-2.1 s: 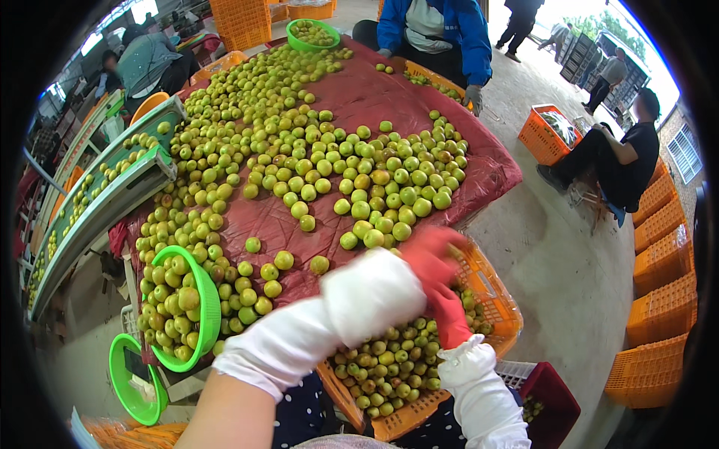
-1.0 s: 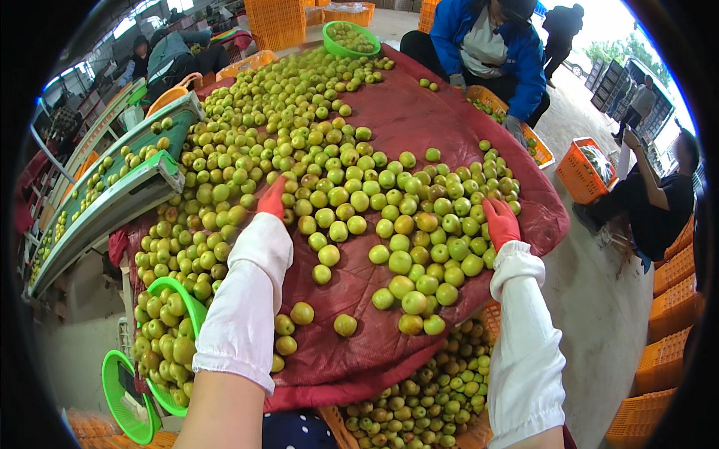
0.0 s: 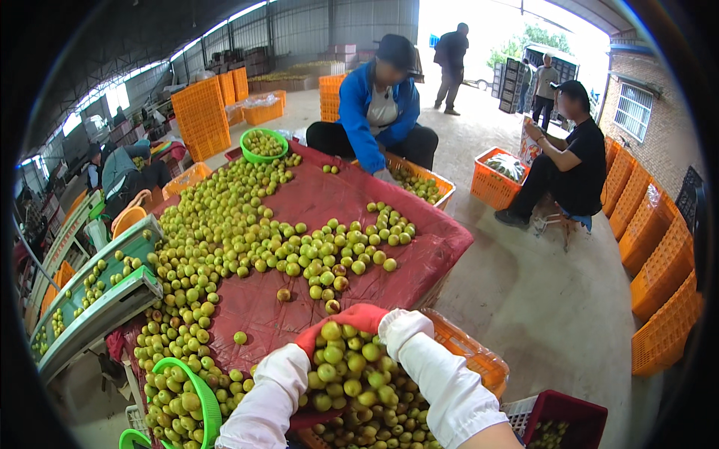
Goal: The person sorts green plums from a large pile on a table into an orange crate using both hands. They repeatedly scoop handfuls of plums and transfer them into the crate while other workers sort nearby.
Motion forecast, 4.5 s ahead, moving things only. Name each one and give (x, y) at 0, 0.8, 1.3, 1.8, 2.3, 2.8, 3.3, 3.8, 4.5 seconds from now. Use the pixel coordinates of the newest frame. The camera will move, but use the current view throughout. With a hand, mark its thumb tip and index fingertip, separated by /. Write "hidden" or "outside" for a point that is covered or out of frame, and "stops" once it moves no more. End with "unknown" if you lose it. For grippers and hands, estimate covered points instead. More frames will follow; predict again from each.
bunch of green plums: hidden hidden hidden hidden hidden (319, 261) (319, 261) (306, 266) (314, 325)
left hand: (335, 316)/(348, 323) (327, 371)/(319, 357) (265, 347)/(259, 342) (343, 372)/(342, 363) (361, 390)/(363, 380) (216, 318)/(199, 316) (191, 310)/(178, 314) (207, 270)/(210, 274) (283, 298)/(296, 295)
right hand: (340, 319)/(341, 321) (418, 402)/(414, 395) (425, 408)/(419, 402) (422, 410)/(418, 404) (426, 398)/(424, 393) (425, 396)/(423, 391) (385, 309)/(378, 307) (373, 233)/(378, 229) (318, 285)/(312, 291)

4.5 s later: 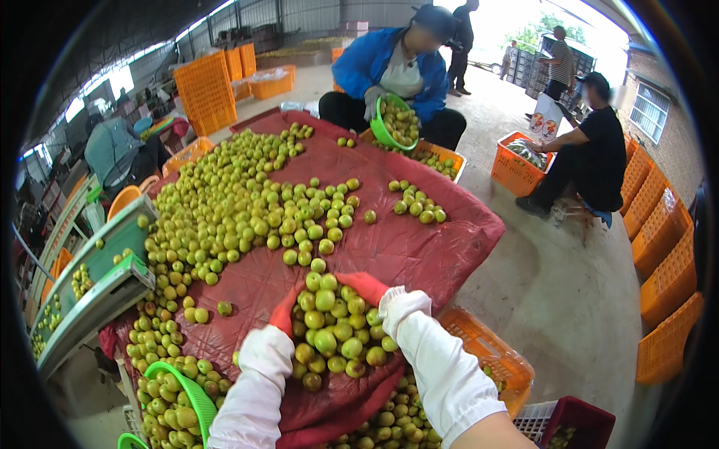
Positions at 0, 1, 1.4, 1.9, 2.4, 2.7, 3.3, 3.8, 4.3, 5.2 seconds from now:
left hand: (299, 289)/(314, 284) (395, 409)/(393, 401) (404, 446)/(394, 418) (438, 443)/(454, 426) (463, 374)/(469, 350) (407, 379)/(410, 366) (461, 424)/(479, 403) (434, 382)/(440, 360) (373, 391)/(366, 372) (178, 252)/(173, 254)
right hand: (340, 275)/(333, 280) (478, 404)/(467, 402) (498, 396)/(489, 390) (514, 399)/(507, 393) (526, 408)/(520, 401) (529, 409)/(523, 401) (528, 412)/(521, 404) (528, 405)/(520, 399) (459, 382)/(449, 378) (363, 211)/(362, 203)

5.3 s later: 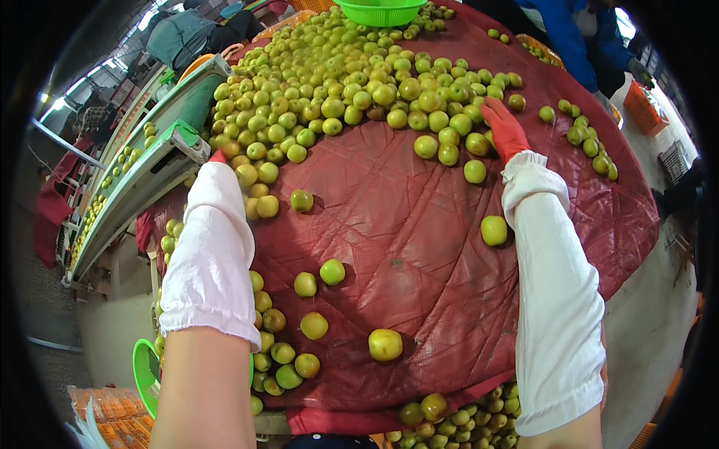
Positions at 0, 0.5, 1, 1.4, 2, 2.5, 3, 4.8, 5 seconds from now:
green plastic basket of plums: (204, 361) (204, 361) (204, 361) (204, 361) (204, 361) (204, 361) (204, 361) (123, 351) (141, 338)
bunch of green plums: (416, 110) (394, 132) (444, 241) (502, 349) hidden hidden hidden hidden hidden
bunch of green plums: hidden hidden hidden hidden (359, 333) (359, 333) (359, 333) (355, 314) (383, 303)
left hand: (247, 118)/(241, 123) (312, 91)/(317, 99) (447, 165)/(473, 188) (536, 337)/(537, 340) (460, 428)/(456, 387) (538, 354)/(547, 316) outside/(495, 417) (145, 399)/(144, 386) (168, 399)/(164, 395)
right hand: (489, 113)/(487, 98) (466, 92)/(457, 85) (479, 151)/(450, 169) (547, 302)/(522, 326) outside/(596, 441) unknown

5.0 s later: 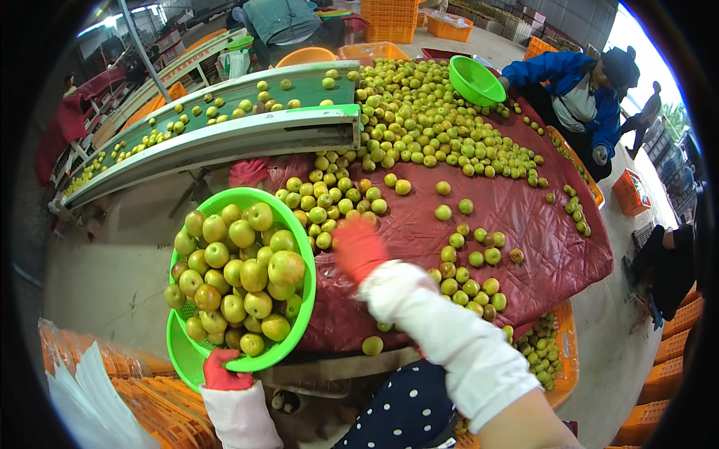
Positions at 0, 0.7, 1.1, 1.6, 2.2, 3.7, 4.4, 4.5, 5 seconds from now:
green plastic basket of plums: (242, 278) (303, 269) (305, 266) stops
bunch of green plums: (470, 272) (469, 241) (469, 254) (457, 270) (508, 309) hidden hidden hidden hidden
left hand: (234, 356)/(228, 352) (295, 342)/(289, 336) (294, 319)/(293, 317) (374, 287)/(368, 276) (507, 274)/(510, 280) (527, 306)/(528, 309) (502, 290)/(507, 286) (501, 292)/(505, 289) (511, 306)/(511, 302)
right hand: (340, 248)/(337, 236) (394, 223)/(402, 208) (407, 266)/(404, 248) (497, 189)/(487, 184) (496, 263)/(482, 275) (532, 371)/(537, 361) (449, 394)/(464, 376) (442, 384)/(451, 363) (525, 347)/(536, 337)

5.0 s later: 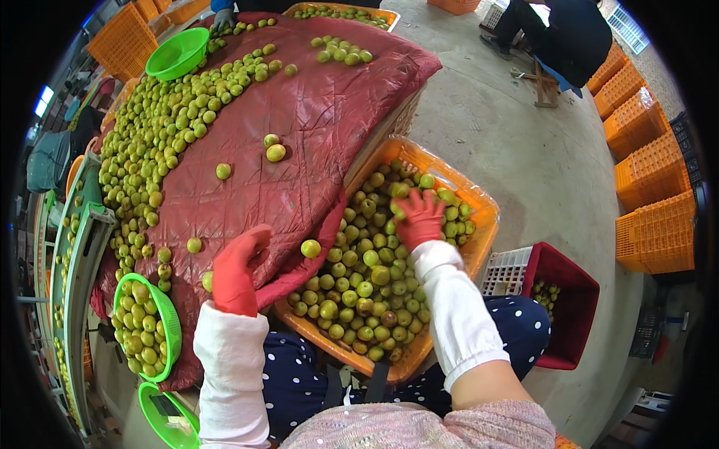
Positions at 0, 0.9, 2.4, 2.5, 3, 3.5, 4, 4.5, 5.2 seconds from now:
bunch of green plums: hidden hidden (293, 209) (323, 216) hidden hidden hidden hidden hidden
single yellow-green plum: hidden hidden hidden hidden hidden hidden hidden (351, 257) (583, 318)
left hand: (249, 237)/(263, 226) (356, 258)/(332, 216) (287, 186)/(295, 177) (314, 215)/(318, 191) (242, 228)/(246, 209) (346, 289)/(353, 257) (373, 306)/(369, 274) (338, 297)/(319, 278) (390, 295)/(380, 261)
right hand: (395, 220)/(400, 202) (393, 279)/(398, 266) (278, 177)/(280, 180) (306, 193)/(303, 186) (345, 292)/(340, 264) (410, 224)/(418, 208) (385, 215)/(383, 196) (353, 271)/(353, 270) (542, 265)/(533, 247)

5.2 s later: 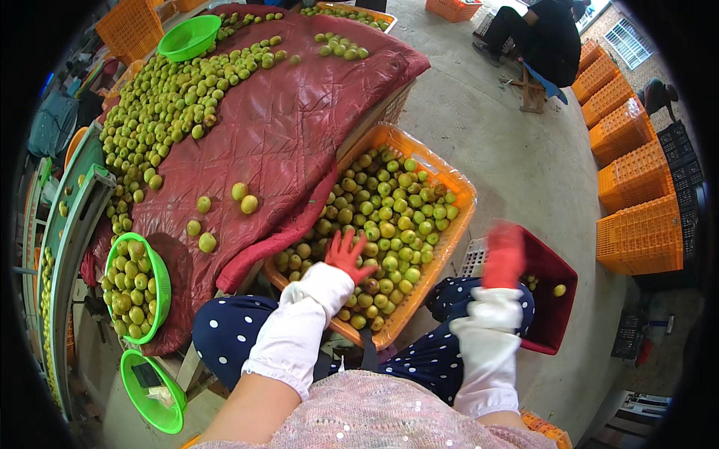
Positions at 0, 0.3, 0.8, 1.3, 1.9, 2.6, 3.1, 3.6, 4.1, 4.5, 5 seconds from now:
bunch of green plums: hidden hidden hidden hidden (144, 153) (184, 135) (233, 160) (325, 213) hidden hidden hidden
left hand: (374, 267)/(365, 235) (338, 256)/(329, 230) (358, 237)/(352, 209) (360, 248)/(349, 226) (167, 201)/(164, 199) (155, 141)/(159, 141) (238, 134)/(256, 139) (333, 194)/(339, 191) (368, 264)/(363, 222) (340, 251)/(337, 222) (362, 248)/(356, 236)
right hand: (517, 239)/(508, 224) (378, 241)/(406, 219) (347, 179)/(354, 154) (399, 219)/(413, 202) (308, 172)/(304, 171) (215, 102)/(212, 96) (243, 122)/(241, 142) (341, 184)/(339, 182) (355, 218)/(350, 192) (410, 208)/(415, 191) (390, 212)/(397, 204)

